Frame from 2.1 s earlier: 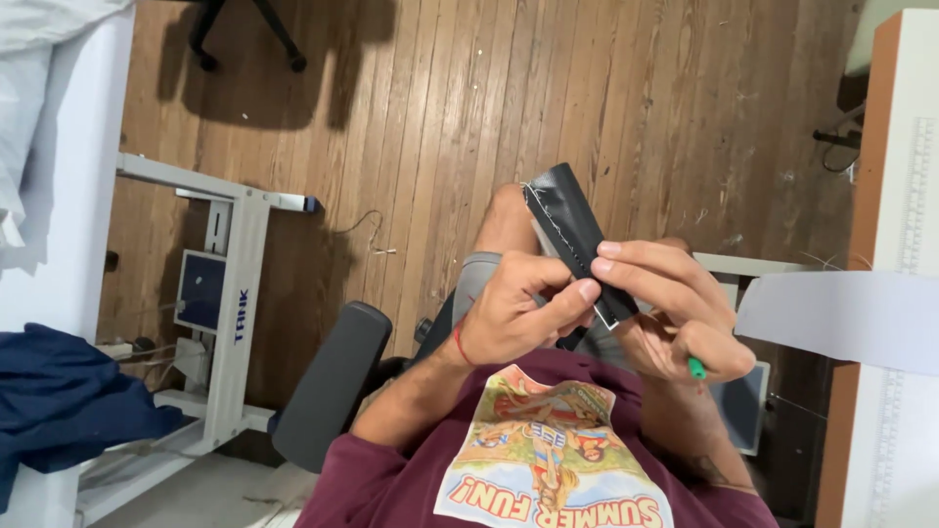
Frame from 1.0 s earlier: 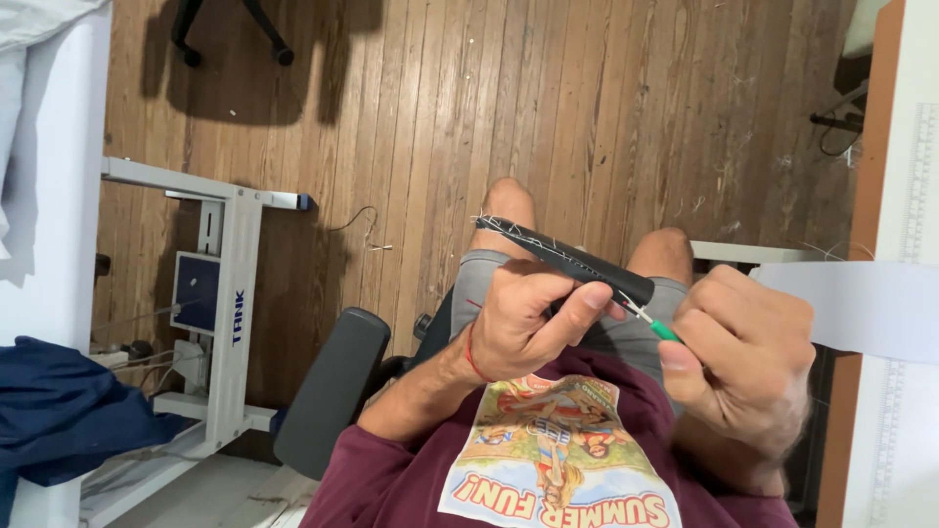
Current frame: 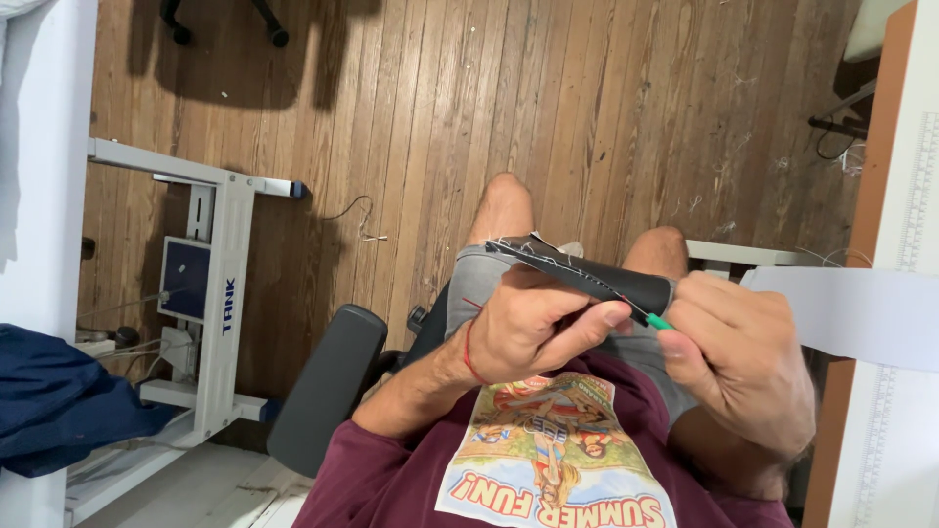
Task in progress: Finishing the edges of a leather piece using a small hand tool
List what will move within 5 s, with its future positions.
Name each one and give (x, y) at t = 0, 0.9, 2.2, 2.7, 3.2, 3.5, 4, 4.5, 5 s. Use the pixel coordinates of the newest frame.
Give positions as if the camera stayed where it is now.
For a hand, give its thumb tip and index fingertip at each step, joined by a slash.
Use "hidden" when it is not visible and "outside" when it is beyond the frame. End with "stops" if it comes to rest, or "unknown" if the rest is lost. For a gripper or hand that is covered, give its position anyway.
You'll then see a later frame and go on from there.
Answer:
black leather strip with stitched white fabric ends: (584, 273) (569, 271) (565, 319) (548, 367) (554, 344) (555, 301) (550, 288) (565, 261) (592, 237)
green-handled seam ripper: (654, 320) (640, 299) (625, 389) (608, 432) (616, 388) (609, 337) (698, 340) (685, 293) (677, 264)
left hand: (618, 315)/(619, 325) (598, 302)/(621, 330) (583, 340)/(617, 390) (561, 396)/(590, 451) (570, 374)/(591, 421) (581, 326)/(589, 374) (567, 317)/(529, 358) (554, 274)/(533, 312) (585, 258)/(571, 285)
right hand: (668, 339)/(686, 351) (664, 316)/(636, 318) (639, 399)/(605, 434) (617, 456)/(583, 457) (635, 409)/(597, 411) (619, 341)/(614, 393) (656, 326)/(684, 364) (604, 310)/(673, 307) (606, 285)/(666, 278)

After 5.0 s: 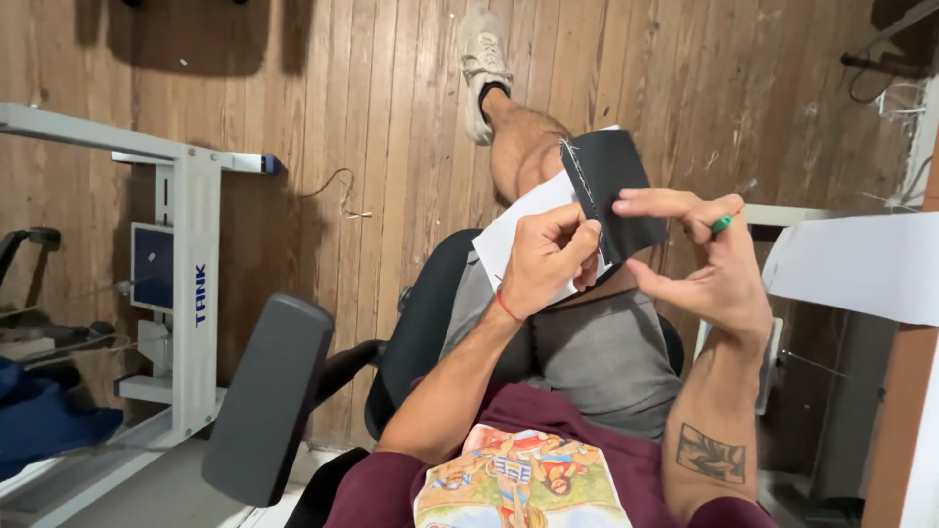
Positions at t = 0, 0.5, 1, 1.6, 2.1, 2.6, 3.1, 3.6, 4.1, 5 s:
black leather strip with stitched white fabric ends: (605, 195) (599, 194) (593, 189) (578, 190) (594, 193) stops
green-handled seam ripper: (720, 224) (746, 196) (677, 239) (672, 211) (669, 249) (634, 258) (627, 243) (669, 247) (627, 245) (712, 240)
left hand: (595, 224)/(579, 259) (582, 223)/(562, 256) (581, 214)/(580, 253) (576, 226)/(590, 249) (597, 226)/(588, 260) (608, 230)/(597, 252) (606, 233)/(599, 249) (604, 231)/(584, 255) (602, 228)/(593, 250) (587, 221)/(586, 254)
right hand: (624, 256)/(706, 244) (655, 236)/(728, 215) (592, 220)/(656, 253) (595, 211)/(652, 224) (663, 252)/(666, 267) (635, 256)/(658, 292) (630, 249)/(644, 280) (672, 243)/(675, 294) (628, 247)/(655, 286) (638, 236)/(695, 261)

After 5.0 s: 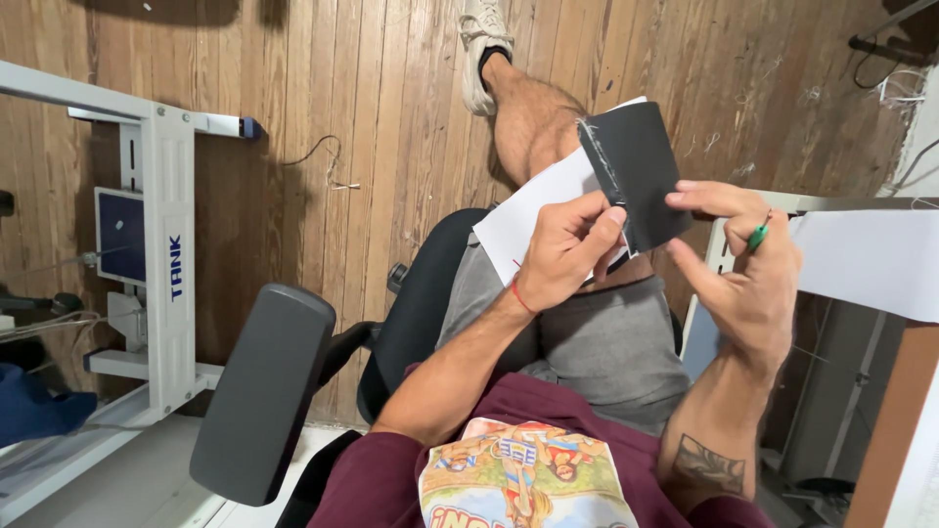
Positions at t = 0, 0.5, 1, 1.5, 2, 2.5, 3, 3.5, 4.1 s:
black leather strip with stitched white fabric ends: (628, 176) (628, 178) (619, 172) (602, 183) (611, 183) (624, 189) (620, 189) (615, 180) (617, 189)
green-handled seam ripper: (757, 236) (737, 259) (711, 249) (742, 216) (721, 233) (672, 273) (670, 272) (661, 252) (772, 275)
left hand: (619, 211)/(612, 246) (613, 212)/(593, 241) (623, 209)/(631, 241) (623, 224)/(633, 248) (630, 239)/(620, 263) (644, 252)/(630, 277) (646, 259)/(632, 276) (643, 251)/(615, 272) (628, 256)/(627, 287)
right hand: (672, 228)/(738, 259) (676, 216)/(725, 261) (666, 207)/(703, 267) (662, 219)/(709, 216) (735, 240)/(696, 255) (670, 267)/(692, 293) (668, 270)/(698, 302) (657, 259)/(691, 287) (673, 260)/(751, 290)

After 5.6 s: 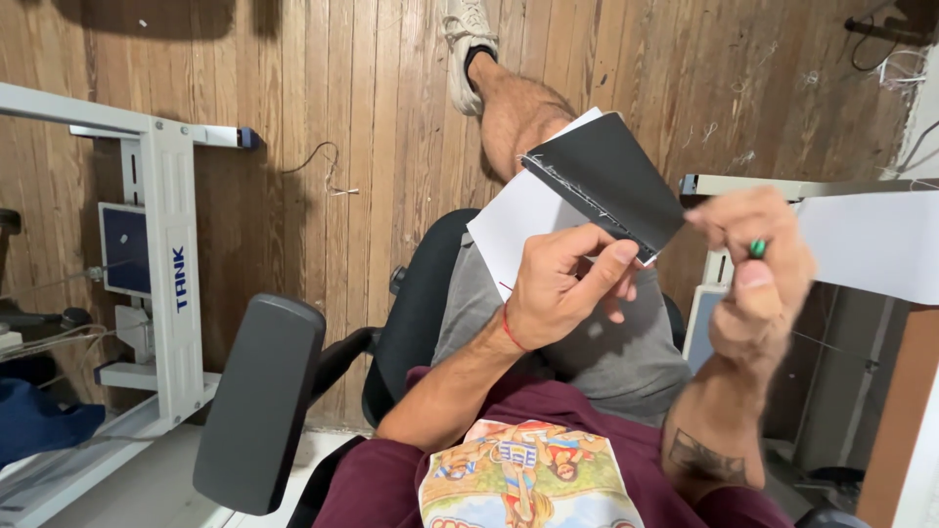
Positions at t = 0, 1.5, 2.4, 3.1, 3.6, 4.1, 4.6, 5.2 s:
green-handled seam ripper: (757, 248) (683, 267) (765, 303) (759, 273) (749, 276) (687, 294) (665, 273) (809, 265)
left hand: (629, 251)/(634, 270) (645, 263)/(629, 271) (636, 265)/(632, 288) (638, 270)/(628, 299) (632, 265)/(608, 293) (641, 277)/(618, 300) (644, 277)/(620, 306) (634, 268)/(612, 297)
right hand: (741, 279)/(727, 262) (696, 269)/(688, 321) (682, 229)/(744, 295) (673, 229)/(732, 259) (751, 279)/(721, 287) (689, 292)/(721, 328) (677, 288)/(669, 294) (692, 260)/(772, 278)

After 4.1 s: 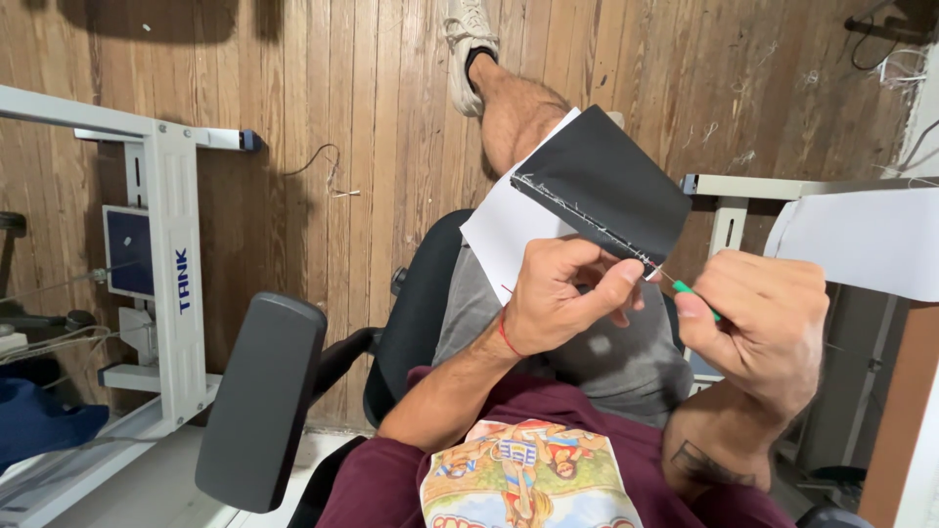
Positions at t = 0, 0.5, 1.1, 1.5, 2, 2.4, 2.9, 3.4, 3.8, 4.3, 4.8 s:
black leather strip with stitched white fabric ends: (597, 186) (597, 185) (596, 182) (601, 179) (609, 175) (517, 221) (347, 290) (731, 291) (734, 387) (596, 323) (608, 285)
green-handled seam ripper: (682, 289) (660, 269) (803, 258) (760, 275) (775, 261) (704, 176) (565, 145) (774, 244) outside (842, 276) (754, 198)
left hand: (637, 273)/(614, 296) (639, 272)/(616, 302) (630, 264)/(608, 294) (627, 258)/(634, 280) (626, 251)/(619, 278) (537, 314)/(535, 349) (392, 377)/(316, 436) (417, 437)/(353, 450) (639, 400)/(633, 271) (624, 261)/(620, 247) (631, 241)/(628, 229)
right hand: (683, 287)/(716, 322) (672, 283)/(665, 290) (687, 255)/(766, 272) (664, 231)/(739, 288) (660, 242)/(753, 258) (627, 205)/(679, 201) (584, 151)/(546, 176) outside outside (698, 380)/(793, 300) (645, 234)/(721, 229)

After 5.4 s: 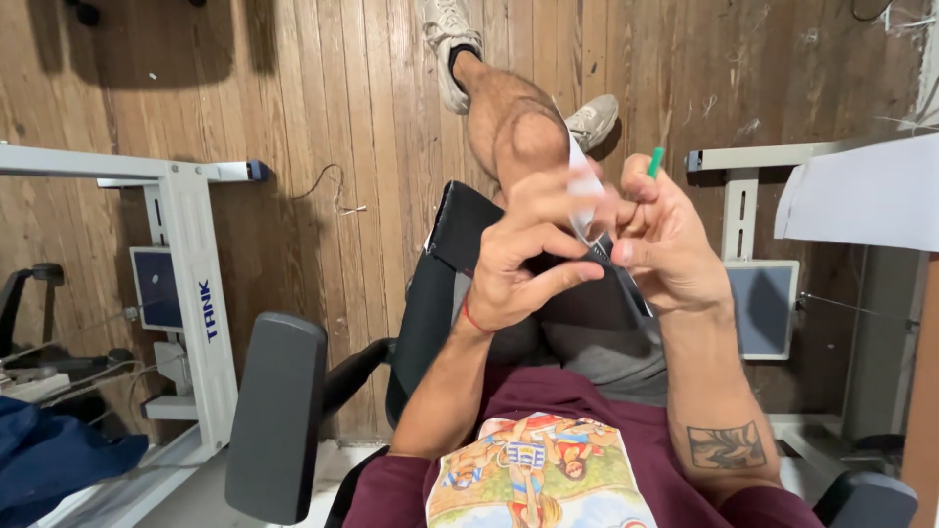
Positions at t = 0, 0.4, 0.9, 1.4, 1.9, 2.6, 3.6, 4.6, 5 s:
black leather strip with stitched white fabric ends: (580, 286) (583, 267) (573, 262) (577, 261) (572, 261) (569, 257) stops
green-handled seam ripper: (654, 161) (699, 242) (617, 292) (608, 286) (604, 285) (600, 282) (592, 279) (612, 292) (595, 275)
left hand: (606, 265)/(593, 254) (583, 262)/(572, 256) (580, 280)/(564, 272) (575, 279)/(562, 267) (574, 281)/(565, 272) (571, 277)/(563, 270) (561, 261)/(560, 257) (574, 268)/(575, 264) (566, 263)/(570, 256)
right hand: (610, 250)/(651, 196) (718, 273)/(682, 268) (621, 299)/(665, 319) (607, 299)/(641, 308) (613, 296)/(620, 307) (611, 289)/(614, 306) (581, 298)/(606, 297) (591, 285)/(627, 308) (583, 287)/(615, 296)

